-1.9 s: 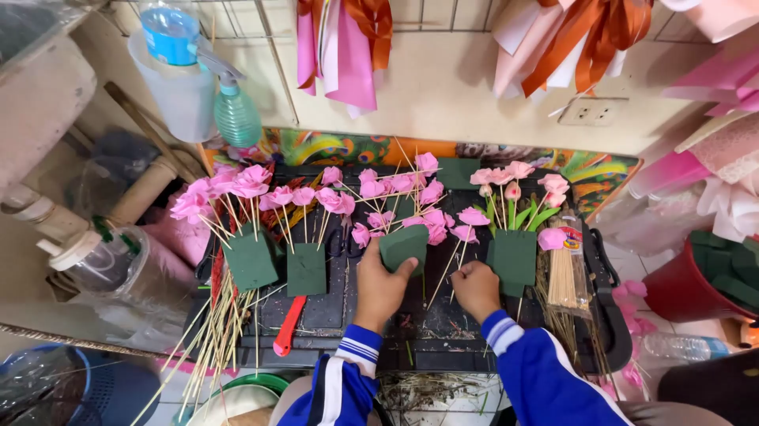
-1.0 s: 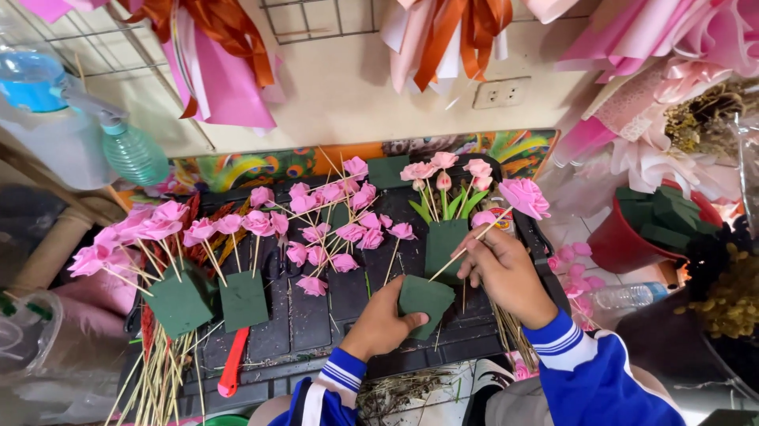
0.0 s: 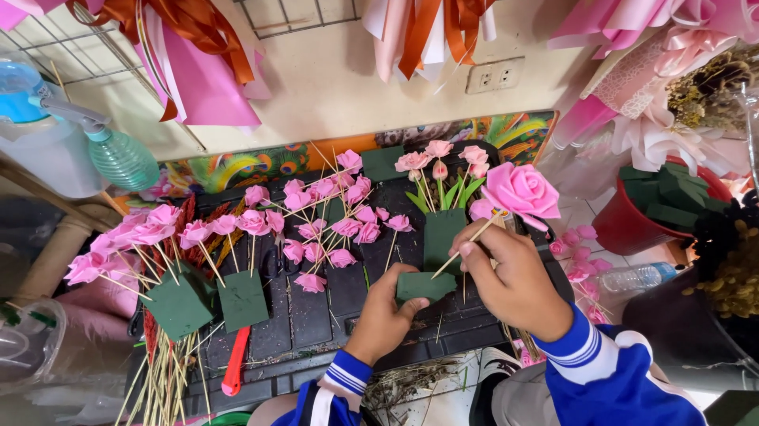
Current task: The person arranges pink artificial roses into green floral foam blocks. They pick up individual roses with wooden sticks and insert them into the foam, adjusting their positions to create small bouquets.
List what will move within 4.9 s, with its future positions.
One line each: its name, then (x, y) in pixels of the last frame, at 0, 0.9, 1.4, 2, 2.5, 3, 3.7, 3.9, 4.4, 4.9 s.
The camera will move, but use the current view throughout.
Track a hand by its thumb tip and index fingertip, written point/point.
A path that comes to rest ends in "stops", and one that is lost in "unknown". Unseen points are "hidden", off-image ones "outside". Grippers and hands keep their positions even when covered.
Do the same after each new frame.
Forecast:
green floral foam block: (426, 286) (423, 286) (423, 286) (423, 286) (420, 289) (411, 289) (416, 297) (414, 295) (263, 286) (285, 283)
pink rose on a wooden stick: (519, 193) (495, 229) (499, 235) (500, 240) (479, 227) (440, 232) (410, 203) (413, 202) (242, 201) (274, 205)
left hand: (424, 299)/(420, 281) (424, 298)/(420, 279) (425, 296)/(420, 279) (425, 299)/(421, 280) (425, 302)/(420, 282) (426, 303)/(417, 282) (425, 301)/(417, 280) (423, 301)/(415, 275) (272, 289)/(250, 278) (281, 281)/(268, 275)
right hand: (466, 242)/(456, 254) (453, 267)/(447, 267) (454, 269)/(447, 269) (454, 270)/(447, 270) (444, 266)/(438, 268) (424, 274)/(418, 276) (411, 264)/(413, 273) (412, 264)/(409, 271) (442, 267)/(442, 238) (430, 284)/(427, 255)

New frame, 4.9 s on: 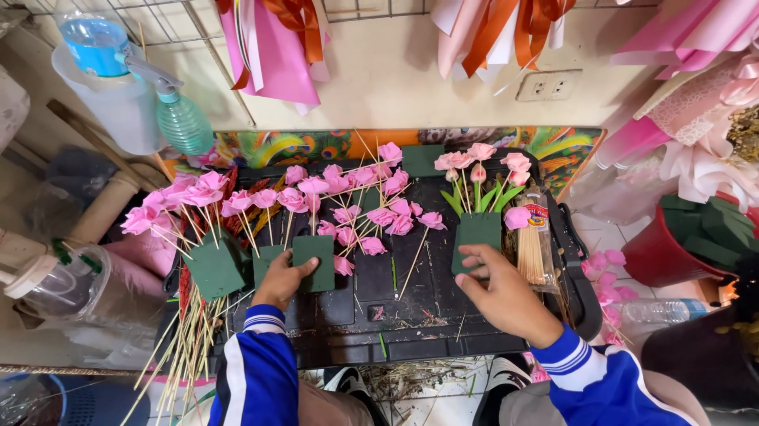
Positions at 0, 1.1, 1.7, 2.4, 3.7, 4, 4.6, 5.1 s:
green floral foam block: (313, 263) (364, 241) (429, 269) (431, 268) (445, 279) (433, 279) stops
pink rose on a wooden stick: (313, 186) (374, 194) (456, 246) (461, 243) (449, 232) (458, 250) (469, 264) (465, 257)
pink rose on a wooden stick: (432, 220) (431, 208) (576, 148) (535, 158) (489, 154) (513, 165) (599, 169) (543, 180)
left hand: (311, 260)/(297, 253) (368, 252)/(356, 230) (433, 283)/(429, 265) (437, 279)/(432, 262) (462, 291)/(451, 269) (468, 283)/(457, 260) (463, 285)/(460, 265) (467, 287)/(458, 268)
right hand: (464, 280)/(462, 251) (421, 264)/(423, 267) (497, 229)/(496, 227) (489, 239)/(484, 236) (481, 240)/(479, 246) (492, 238)/(482, 237) (521, 232)/(518, 232) (503, 242)/(495, 246)

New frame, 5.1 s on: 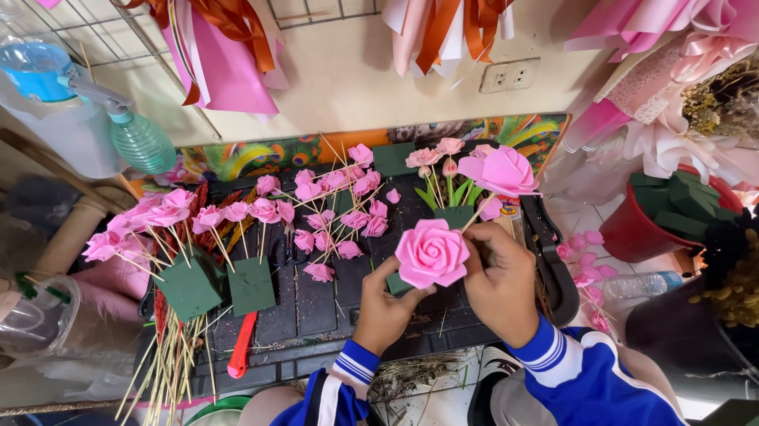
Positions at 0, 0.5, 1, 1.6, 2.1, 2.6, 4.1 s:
green floral foam block: (400, 283) (407, 283) (411, 278) (399, 277) (391, 283) (397, 275) (436, 239)
pink rose on a wooden stick: (432, 254) (423, 245) (413, 232) (441, 276) (417, 267) (409, 317) (430, 137)
pink rose on a wooden stick: (500, 172) (466, 172) (448, 173) (469, 210) (455, 204) (453, 263) (471, 115)
left hand: (436, 284)/(426, 266) (433, 285)/(419, 266) (430, 288)/(416, 266) (418, 278)/(410, 260) (428, 283)/(422, 260) (417, 277)/(407, 259) (359, 253)/(340, 231)
right hand: (465, 237)/(456, 241) (449, 247)/(440, 247) (438, 251)/(436, 252) (423, 268)/(428, 253) (434, 256)/(433, 256) (425, 267)/(421, 256) (450, 237)/(446, 235)

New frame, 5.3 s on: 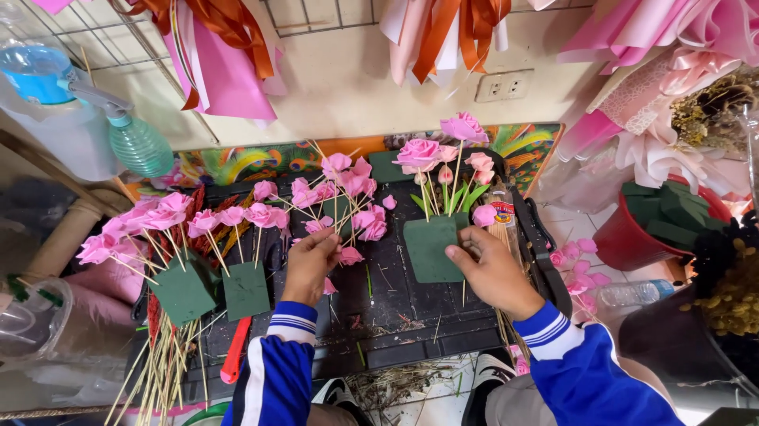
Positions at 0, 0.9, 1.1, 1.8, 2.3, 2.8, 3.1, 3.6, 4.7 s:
green floral foam block: (435, 248) (409, 270) (407, 276) (408, 295) stops
pink rose on a wooden stick: (419, 155) (404, 211) (397, 215) (415, 264) (418, 259) (417, 259) (417, 261) (416, 259) (419, 265)
pink rose on a wooden stick: (464, 128) (440, 160) (432, 167) (446, 224) stops
pink rose on a wooden stick: (337, 167) (298, 182) (300, 181) (342, 200) (353, 206) (354, 206) (355, 209) (358, 212) (370, 224)
left hand: (336, 237)/(333, 232) (386, 250)/(385, 243) (388, 249)/(387, 243) (377, 275)/(379, 272) (383, 277)/(386, 274) (385, 278)/(388, 277) (386, 282)/(389, 280) (384, 275)/(389, 273) (385, 276)/(389, 274)
right hand: (452, 248)/(450, 247) (431, 271)/(421, 254) (420, 279)/(412, 258) (421, 295)/(411, 265) (425, 299)/(419, 270) (425, 298)/(418, 268) (427, 299)/(420, 271) (425, 300)/(417, 272) (429, 299)/(421, 282)

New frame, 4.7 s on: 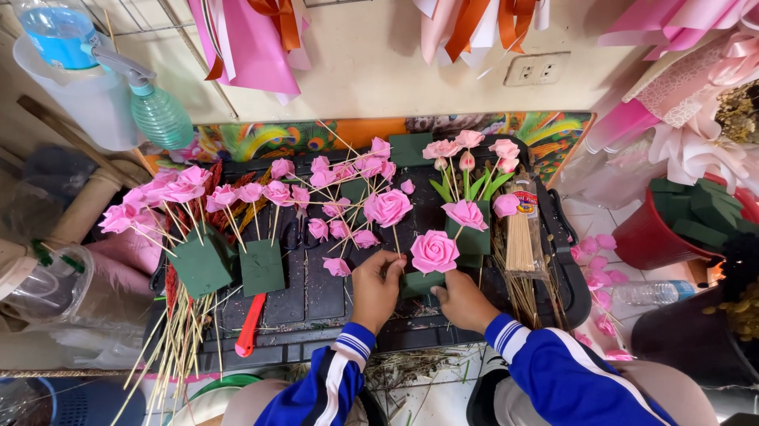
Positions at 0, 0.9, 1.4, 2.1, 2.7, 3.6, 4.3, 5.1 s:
green floral foam block: (423, 283) (420, 282) (421, 281) (422, 277) (421, 277) (417, 274) (418, 276) (291, 207)
pink rose on a wooden stick: (434, 252) (428, 247) (430, 249) (433, 233) (427, 230) (415, 212) (425, 220) (232, 162)
pink rose on a wooden stick: (465, 215) (459, 211) (461, 212) (466, 201) (458, 198) (442, 183) (451, 194) (233, 102)
pink rose on a wooden stick: (388, 207) (382, 215) (383, 217) (393, 203) (385, 206) (383, 202) (388, 205) (171, 178)
left hand: (400, 260)/(404, 259) (397, 265)/(402, 264) (399, 267)/(402, 267) (397, 255)/(401, 248) (395, 256)/(400, 257) (410, 271)/(403, 260) (411, 274)/(405, 262) (287, 218)/(267, 207)
right hand: (442, 286)/(435, 269) (422, 287)/(422, 262) (425, 288)/(424, 264) (423, 284)/(424, 267) (422, 283)/(423, 270) (437, 242)/(427, 240) (439, 249)/(433, 255) (372, 239)/(371, 230)

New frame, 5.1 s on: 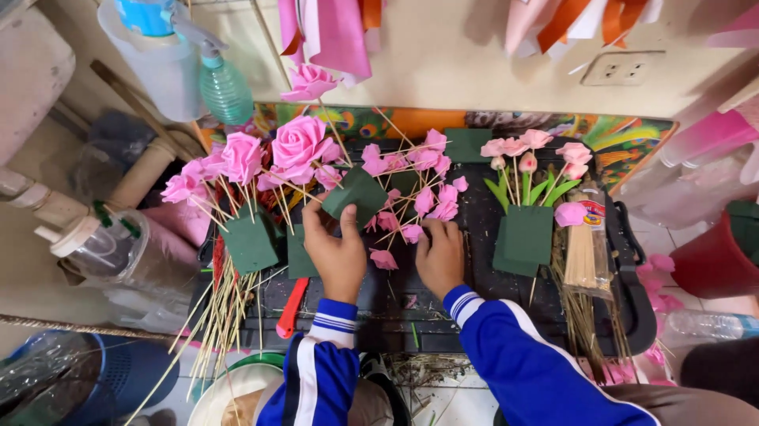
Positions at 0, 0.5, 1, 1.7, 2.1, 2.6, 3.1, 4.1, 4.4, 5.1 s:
green floral foam block: (355, 196) (341, 193) (368, 194) (425, 221) (459, 262) (462, 267) stops
pink rose on a wooden stick: (301, 144) (295, 144) (339, 140) (406, 154) (466, 218) (476, 233) (477, 232) (477, 238) stops
pink rose on a wooden stick: (311, 83) (296, 79) (352, 79) (437, 111) (499, 187) (514, 203) (515, 202) (517, 207) (518, 209) (523, 215)
pink rose on a wooden stick: (242, 156) (228, 158) (273, 140) (356, 144) (426, 195) (439, 203) (441, 203) stops
pink rose on a wooden stick: hidden hidden (426, 248) (519, 249) (596, 260) (543, 282) (537, 283) (531, 290) stops
left hand: (350, 207)/(331, 195) (337, 203)/(318, 192) (361, 204)/(346, 189) (419, 225)/(407, 209) (452, 269)/(446, 253) (455, 272)/(451, 258) stops
right hand: (423, 236)/(424, 227) (399, 221)/(393, 202) (460, 243)/(437, 231) (491, 273)/(485, 270) (524, 264)/(516, 260) (496, 271)/(493, 271) (484, 269)/(499, 270) (487, 271)/(501, 279) (484, 270)/(497, 281) (501, 287)/(494, 289)

